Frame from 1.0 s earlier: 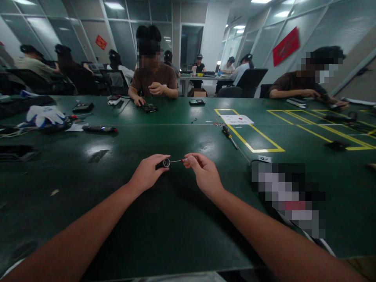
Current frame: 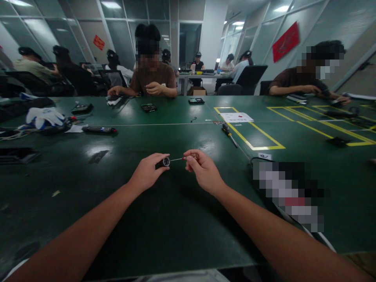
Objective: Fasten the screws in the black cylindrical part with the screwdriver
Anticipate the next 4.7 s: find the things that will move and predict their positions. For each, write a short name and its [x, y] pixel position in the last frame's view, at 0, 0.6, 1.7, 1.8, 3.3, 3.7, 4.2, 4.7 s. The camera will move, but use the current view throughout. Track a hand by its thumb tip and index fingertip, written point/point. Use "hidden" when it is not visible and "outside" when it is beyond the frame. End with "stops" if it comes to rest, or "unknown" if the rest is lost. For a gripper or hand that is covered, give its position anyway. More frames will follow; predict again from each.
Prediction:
small red-handled screwdriver: [184, 158] [180, 164] [184, 159] [184, 161] [184, 159] [194, 156] [198, 151] [198, 152]
black cylindrical part with silver rim: [164, 162] [164, 161] [166, 162] [165, 161] [166, 163] [165, 160] [165, 162] [176, 179]
left hand: [168, 166]/[171, 156] [167, 165]/[170, 155] [169, 167]/[171, 154] [168, 167]/[170, 155] [169, 168]/[172, 158] [167, 164]/[170, 153] [168, 166]/[172, 157] [181, 182]/[182, 175]
right hand: [187, 156]/[184, 156] [184, 161]/[178, 165] [188, 156]/[185, 158] [191, 154]/[184, 160] [189, 154]/[185, 155] [200, 146]/[198, 152] [206, 144]/[203, 147] [205, 144]/[202, 147]

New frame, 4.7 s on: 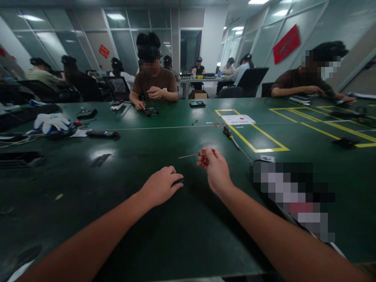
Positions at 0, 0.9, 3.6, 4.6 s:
left hand: [181, 185]/[183, 177] [156, 155]/[159, 157] unknown

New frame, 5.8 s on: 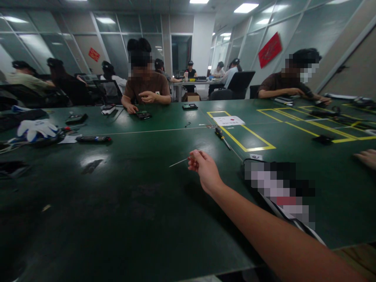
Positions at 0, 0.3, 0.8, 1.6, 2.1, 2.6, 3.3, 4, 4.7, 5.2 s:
small red-handled screwdriver: [188, 158] [186, 157] [191, 159] [183, 163] [182, 162] [177, 169] [189, 159] [180, 163] [180, 164] [185, 159]
black cylindrical part with silver rim: hidden [78, 163] [169, 171] [164, 168] [164, 170] [164, 172] [163, 171] [162, 169] stops
right hand: [193, 150]/[190, 155] [190, 153]/[187, 153] [195, 149]/[193, 154] [186, 158]/[183, 160] [186, 158]/[184, 157] [183, 163]/[175, 171] [196, 149]/[191, 155] [186, 159]/[182, 158] [184, 158]/[181, 160] [193, 150]/[189, 154]

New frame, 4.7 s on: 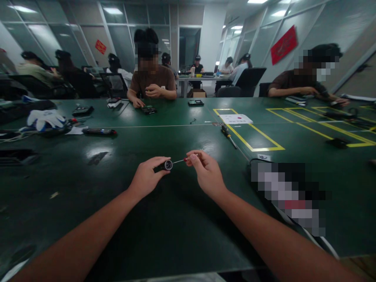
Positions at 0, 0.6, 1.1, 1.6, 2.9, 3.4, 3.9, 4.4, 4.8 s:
right hand: [190, 154]/[186, 156] [199, 146]/[195, 151] [192, 152]/[188, 154] [191, 153]/[188, 155] [190, 154]/[185, 161] [192, 152]/[189, 154] [197, 148]/[193, 151] [192, 152]/[188, 155] [194, 150]/[191, 152]

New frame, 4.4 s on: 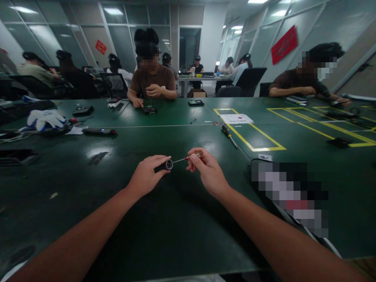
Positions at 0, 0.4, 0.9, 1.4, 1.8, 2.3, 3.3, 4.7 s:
small red-handled screwdriver: [186, 158] [189, 157] [191, 157] [190, 157] [189, 157] [187, 158] [193, 157] [195, 156]
right hand: [192, 153]/[188, 155] [195, 150]/[191, 152] [198, 148]/[195, 152] [196, 149]/[192, 153] [195, 151]/[191, 153] [192, 153]/[189, 154] [200, 147]/[197, 152] [201, 147]/[199, 152]

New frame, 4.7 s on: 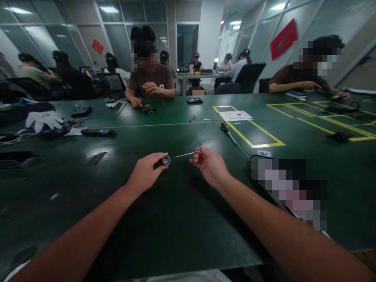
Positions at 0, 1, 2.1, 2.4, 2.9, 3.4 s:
small red-handled screwdriver: [194, 153] [183, 158] [189, 154] [194, 149] [193, 151] [192, 152]
black cylindrical part with silver rim: [164, 161] [166, 164] [165, 162] [171, 168] [180, 184] [177, 180]
small round dark insert: hidden [169, 165] [185, 182] [185, 182] [186, 182] [182, 179]
left hand: [166, 164]/[168, 154] [167, 166]/[172, 158] [167, 166]/[170, 156] [171, 172]/[176, 160] [187, 187]/[188, 177] [183, 182]/[184, 177]
right hand: [200, 144]/[198, 150] [187, 154]/[183, 154] [193, 150]/[190, 151] [201, 145]/[196, 145] [199, 146]/[194, 147] [197, 147]/[193, 148]

